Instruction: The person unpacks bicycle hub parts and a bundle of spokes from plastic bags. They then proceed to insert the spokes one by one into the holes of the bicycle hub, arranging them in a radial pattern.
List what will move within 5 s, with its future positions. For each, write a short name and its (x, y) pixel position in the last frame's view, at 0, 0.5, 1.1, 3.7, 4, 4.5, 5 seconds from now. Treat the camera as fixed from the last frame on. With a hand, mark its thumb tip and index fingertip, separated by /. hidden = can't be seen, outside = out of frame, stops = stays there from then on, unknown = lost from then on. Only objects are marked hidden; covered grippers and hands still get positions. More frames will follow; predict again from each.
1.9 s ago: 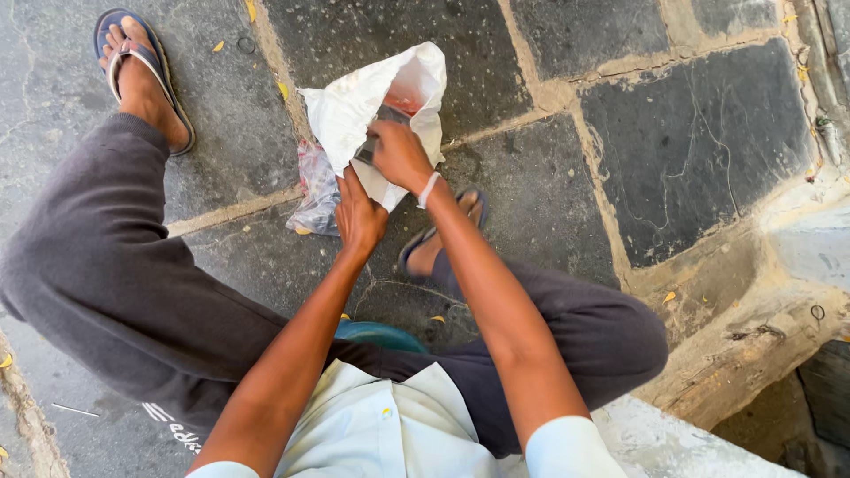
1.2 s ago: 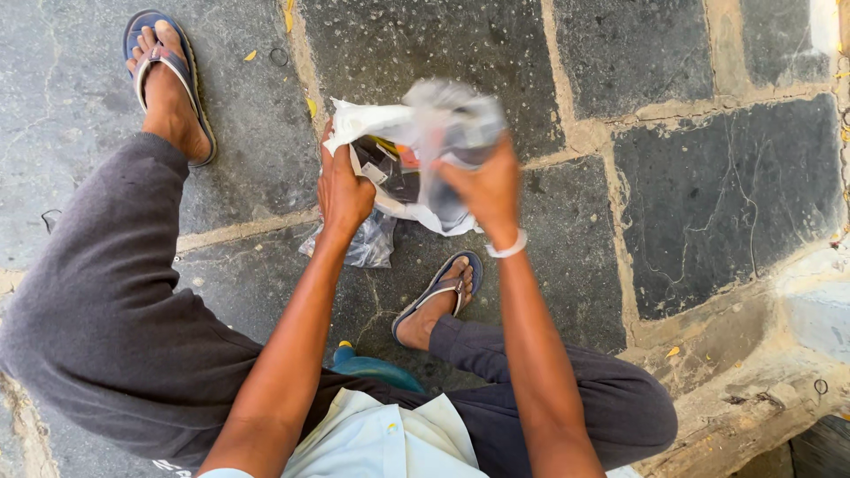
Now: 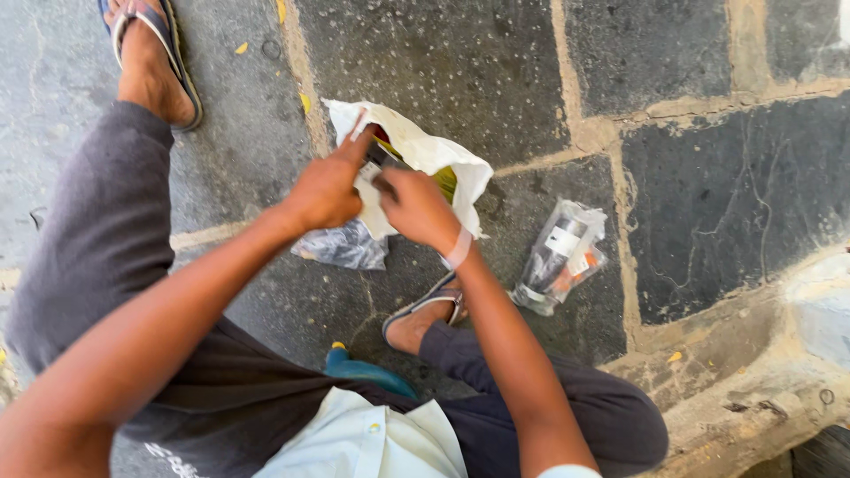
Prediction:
white cloth bag: (409, 159) (389, 124) (431, 180) (237, 335) (255, 300) (196, 240) (322, 205)
black and silver cylinder in clear packet: (385, 159) (437, 156) (531, 238) (510, 269) stops
long yellow plastic packet: (442, 182) (442, 182) (442, 182) (530, 115) (438, 158) (390, 162) (390, 162)
left hand: (348, 197)/(373, 122) (338, 168)/(333, 86) (342, 191)/(355, 115) (195, 225)/(192, 161) (214, 249)/(219, 162) (83, 189)/(76, 147) (250, 173)/(260, 172)
right hand: (386, 194)/(382, 179) (423, 177)/(477, 135) (522, 221)/(572, 201) (616, 79)/(605, 89) (448, 223)/(448, 184) (248, 184)/(228, 170) (477, 104)/(430, 92)

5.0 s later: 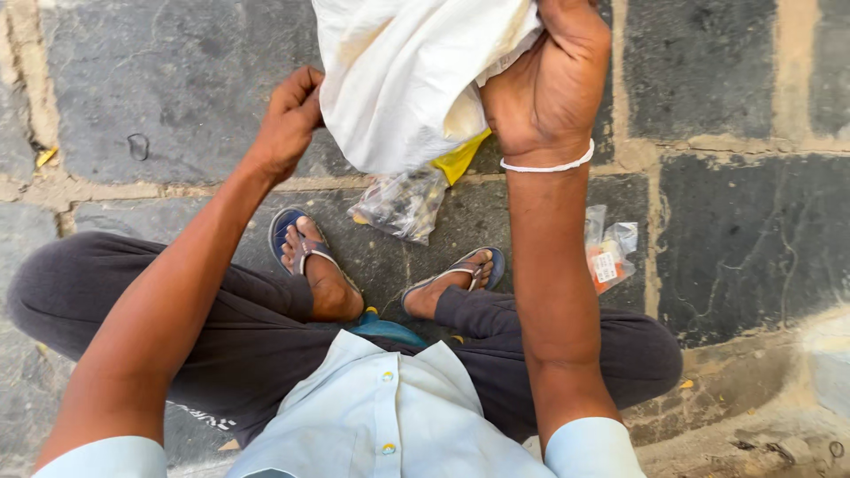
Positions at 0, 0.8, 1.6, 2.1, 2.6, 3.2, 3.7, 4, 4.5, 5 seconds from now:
white cloth bag: (412, 80) (441, 79) (165, 245) (44, 318) outside stops
small red bundle: hidden hidden (252, 180) (252, 180) (252, 180) (252, 180) (252, 180) (252, 180) (241, 199) (257, 225)
sprocket in clear plastic: hidden hidden hidden (235, 178) (235, 178) (235, 178) (235, 178) (235, 178) (266, 172) (273, 192)
clear plastic bag with red print: (401, 203) (401, 203) (401, 203) (401, 203) (401, 203) (401, 203) (401, 203) (407, 176) (434, 184) (404, 195)
right hand: outside (589, 36)/(563, 17) (337, 83)/(344, 62) (433, 168)/(435, 166) (451, 235)/(455, 233) (462, 261)/(465, 258) (427, 253)/(430, 249) (423, 214)/(425, 213) (457, 193)/(471, 191) (412, 213)/(419, 202)

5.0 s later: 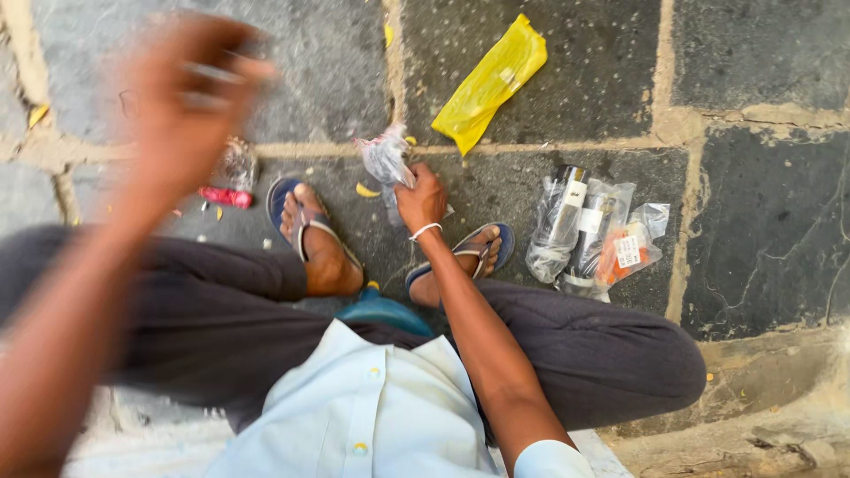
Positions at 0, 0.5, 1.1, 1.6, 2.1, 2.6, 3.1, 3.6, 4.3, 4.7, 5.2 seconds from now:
clear plastic bag with red print: (390, 166) (392, 194) (403, 204) (409, 203) (415, 217) (393, 198) (384, 179) (371, 202) (412, 143) (418, 147) (167, 44)
left hand: (246, 96)/(236, 80) (385, 175)/(383, 174) (409, 187)/(408, 190) (389, 194)/(386, 194) (392, 223)/(410, 205) (341, 174)/(361, 165) (365, 199)/(363, 192) (343, 146)/(348, 145) (362, 164)/(346, 121) (365, 130)/(351, 136) (271, 104)/(269, 103)
right hand: (401, 184)/(409, 173) (391, 190)/(398, 183) (411, 186)/(412, 178) (432, 171)/(436, 176) (427, 212)/(417, 204) (446, 202)/(436, 190) (408, 206)/(405, 181) (398, 199)/(411, 206) (414, 221)/(429, 221) (433, 202)/(427, 207) (528, 116)/(531, 131)

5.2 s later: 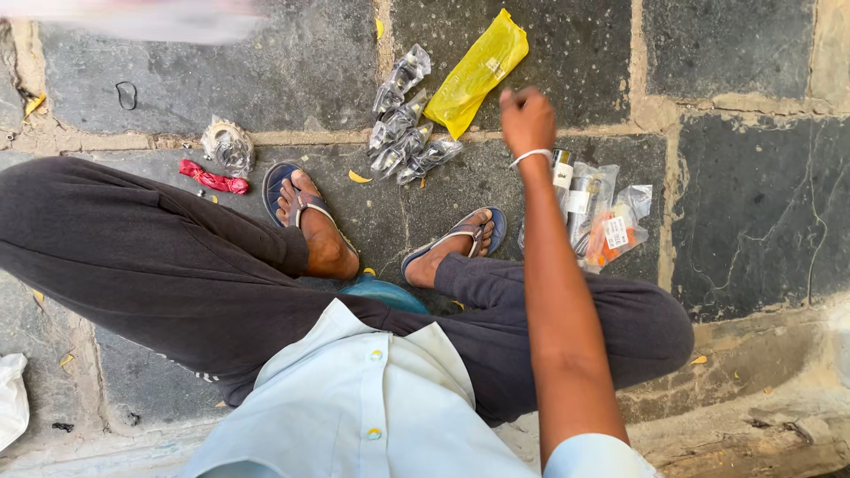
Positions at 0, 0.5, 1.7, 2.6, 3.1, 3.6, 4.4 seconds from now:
black bicycle hub: (402, 77) (402, 77) (402, 77) (402, 77) (402, 77) (402, 77) (381, 102)
black bicycle hub: (396, 123) (396, 123) (396, 123) (393, 125) (368, 150) (373, 167) (381, 193)
black bicycle hub: (401, 150) (408, 131) (376, 182) (397, 182) stops
small clear plastic sleeve: (401, 150) (408, 131) (375, 180) (374, 202) (374, 202) (374, 202) hidden
small clear plastic sleeve: (396, 123) (396, 123) (396, 123) (393, 122) (368, 146) (370, 109) (365, 131)
left hand: (249, 82)/(248, 83) (281, 141)/(279, 134) (365, 183)/(360, 170) (322, 123)/(323, 117) (357, 140)/(354, 141) (339, 97)/(338, 123) (377, 79)/(368, 82)
right hand: (497, 93)/(501, 109) (387, 176)/(377, 161) (377, 173)/(388, 164) (382, 135)/(391, 141) (364, 161)/(372, 138) (406, 95)/(422, 99) (378, 131)/(381, 104)

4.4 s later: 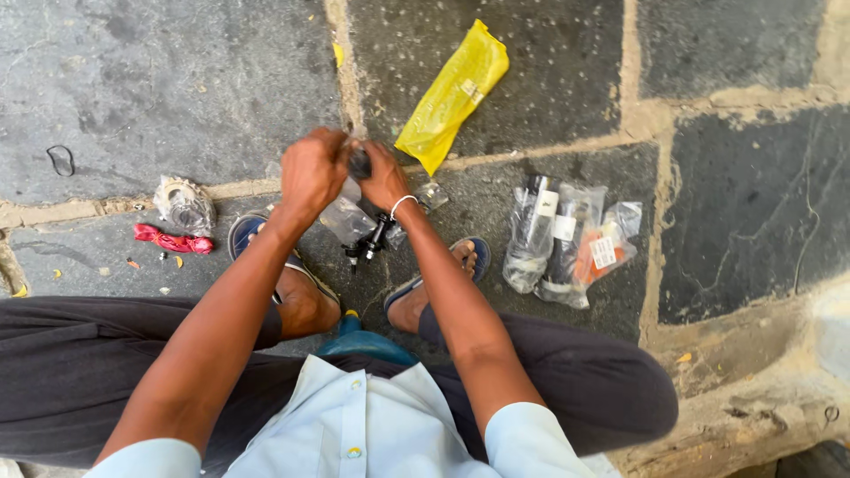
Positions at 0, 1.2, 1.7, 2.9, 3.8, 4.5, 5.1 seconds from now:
black bicycle hub: (359, 162) (357, 86) outside (367, 126) stops
black bicycle hub: (359, 248) (359, 248) (359, 248) (359, 248) (345, 219) (338, 219) (362, 235)
black bicycle hub: (425, 200) (390, 192) hidden (383, 154) stops
small clear plastic sleeve: (343, 216) (344, 325) (365, 208) hidden hidden hidden hidden
left hand: (352, 140)/(342, 141) (386, 227)/(385, 202) (371, 176)/(381, 165) (221, 211)/(224, 211) (332, 222)/(331, 211) (326, 222)/(322, 213) (340, 235)/(331, 230)
right hand: (360, 173)/(361, 143) (392, 167)/(384, 164) (371, 41)/(393, 1) (439, 170)/(443, 161) (345, 219)/(360, 225) (339, 231)/(350, 231) (363, 247)/(371, 234)

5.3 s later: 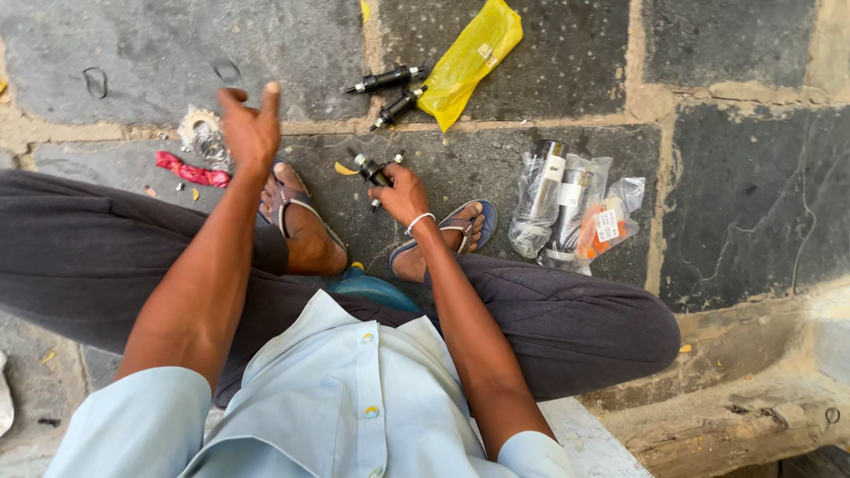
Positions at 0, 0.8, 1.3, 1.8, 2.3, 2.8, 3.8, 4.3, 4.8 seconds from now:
long yellow plastic packet: (470, 64) (470, 64) (470, 64) (470, 64) (473, 73) (460, 134) (459, 139) stops
black bicycle hub: (372, 171) (341, 173) (358, 121) (363, 122) (368, 140) stops
black rubber band: (226, 70) (189, 39) stops
left hand: (279, 94)/(262, 105) (346, 150)/(339, 160) (368, 122)/(350, 124) (371, 118)/(351, 122) (362, 106)/(352, 113) (459, 144)/(458, 109) (455, 143)/(454, 131) (443, 142)/(439, 141) (454, 130)/(451, 134)
right hand: (370, 193)/(379, 183) (432, 72)/(438, 78) (428, 79)/(440, 68) (425, 33)/(446, 26) (471, 82)/(470, 86) (487, 104)/(483, 114) (465, 142)/(468, 129) (554, 122)/(556, 124) (470, 132)/(480, 129)

